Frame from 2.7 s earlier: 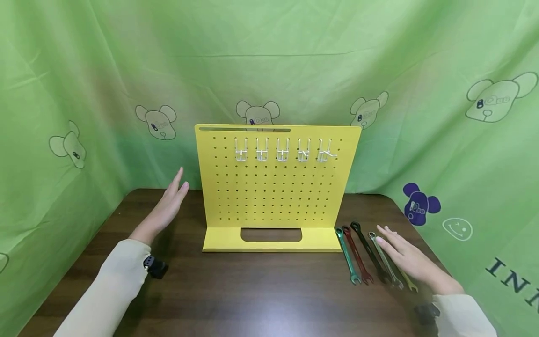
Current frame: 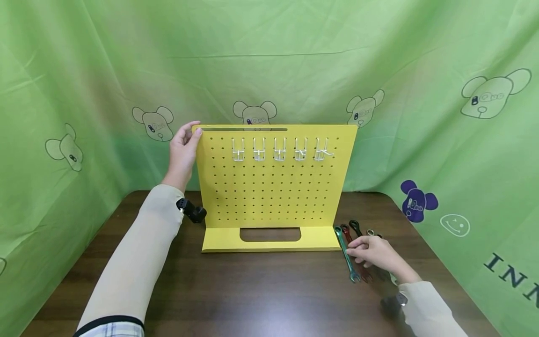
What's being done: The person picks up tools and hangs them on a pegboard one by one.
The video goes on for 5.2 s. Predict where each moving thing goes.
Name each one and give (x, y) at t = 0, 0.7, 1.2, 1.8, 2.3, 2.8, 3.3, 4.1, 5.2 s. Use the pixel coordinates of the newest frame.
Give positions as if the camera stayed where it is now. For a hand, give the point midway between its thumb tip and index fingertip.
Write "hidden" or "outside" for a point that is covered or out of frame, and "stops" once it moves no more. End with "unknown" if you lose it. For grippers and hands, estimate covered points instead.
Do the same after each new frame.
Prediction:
green combination wrench: (346, 255) (346, 255) (346, 253) (349, 252) (351, 252) (354, 247) (339, 234) (283, 208) (248, 185)
right hand: (362, 251) (359, 254) (361, 257) (364, 256) (363, 254) (366, 246) (351, 234) (296, 212) (261, 189)

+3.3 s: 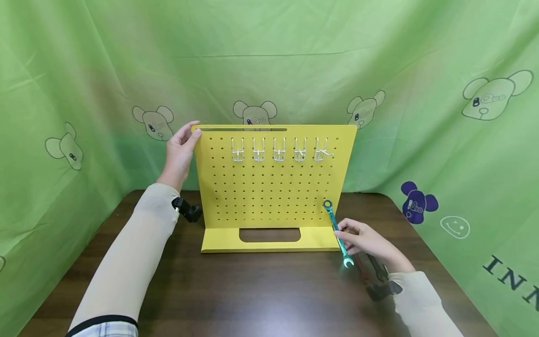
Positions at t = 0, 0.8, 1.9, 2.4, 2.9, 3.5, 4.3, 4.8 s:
green combination wrench: (339, 234) (282, 208) (247, 186) (245, 185) (241, 183) (240, 181) (239, 176) (239, 176)
right hand: (350, 235) (295, 212) (260, 189) (258, 187) (254, 184) (254, 182) (262, 188) (277, 196)

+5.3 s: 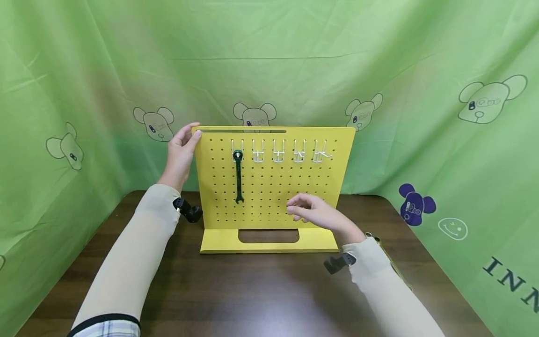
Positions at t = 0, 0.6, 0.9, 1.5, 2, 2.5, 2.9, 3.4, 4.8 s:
red combination wrench: (353, 256) (353, 256) (353, 256) (353, 256) (353, 256) (353, 256) (353, 255) (355, 254) (356, 245)
right hand: (302, 209) (338, 224) (353, 232) (367, 248) (367, 251) (365, 252) (367, 253) (367, 252) (365, 240)

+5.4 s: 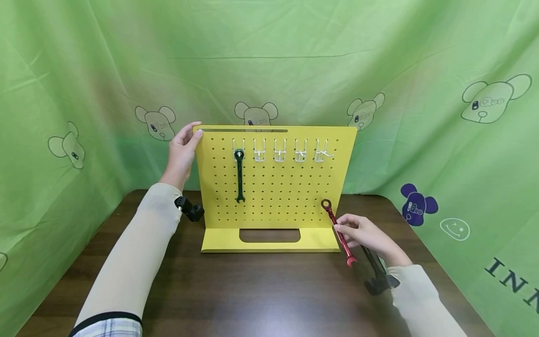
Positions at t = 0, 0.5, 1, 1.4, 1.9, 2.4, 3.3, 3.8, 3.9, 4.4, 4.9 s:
red combination wrench: (339, 232) (312, 218) (286, 202) (272, 190) (267, 186) (262, 184) (259, 180) stops
right hand: (348, 228) (323, 215) (298, 197) (283, 186) (279, 183) (275, 181) (273, 178) (277, 182) (277, 184) (287, 191) (309, 204)

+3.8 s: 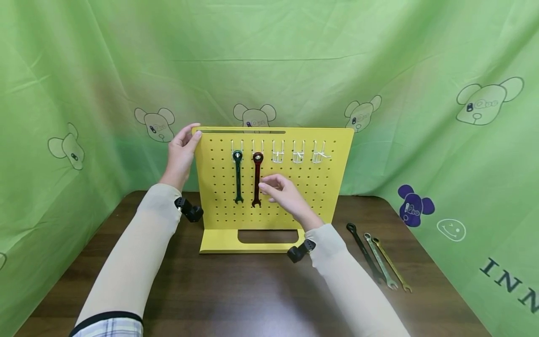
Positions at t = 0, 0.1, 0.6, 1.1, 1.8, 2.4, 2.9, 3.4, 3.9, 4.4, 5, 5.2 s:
right hand: (275, 183) (275, 184) (285, 192) (307, 204) (349, 232) (377, 242) (378, 243) (376, 248) (377, 248) (376, 248) (378, 244) (376, 238)

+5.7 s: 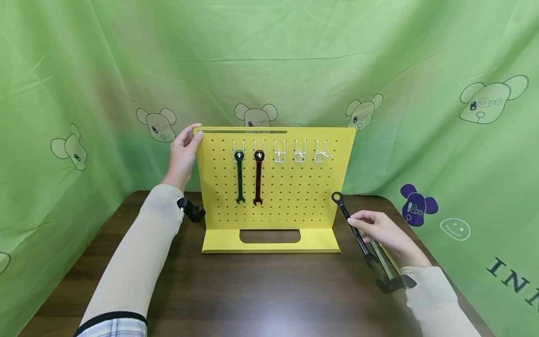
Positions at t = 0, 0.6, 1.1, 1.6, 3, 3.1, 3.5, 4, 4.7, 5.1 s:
black combination wrench: (354, 228) (320, 211) (299, 191) (292, 188) (277, 182) stops
right hand: (363, 221) (331, 204) (310, 186) (303, 182) (297, 181) (299, 182) (307, 191) (326, 204) (375, 230) (391, 246)

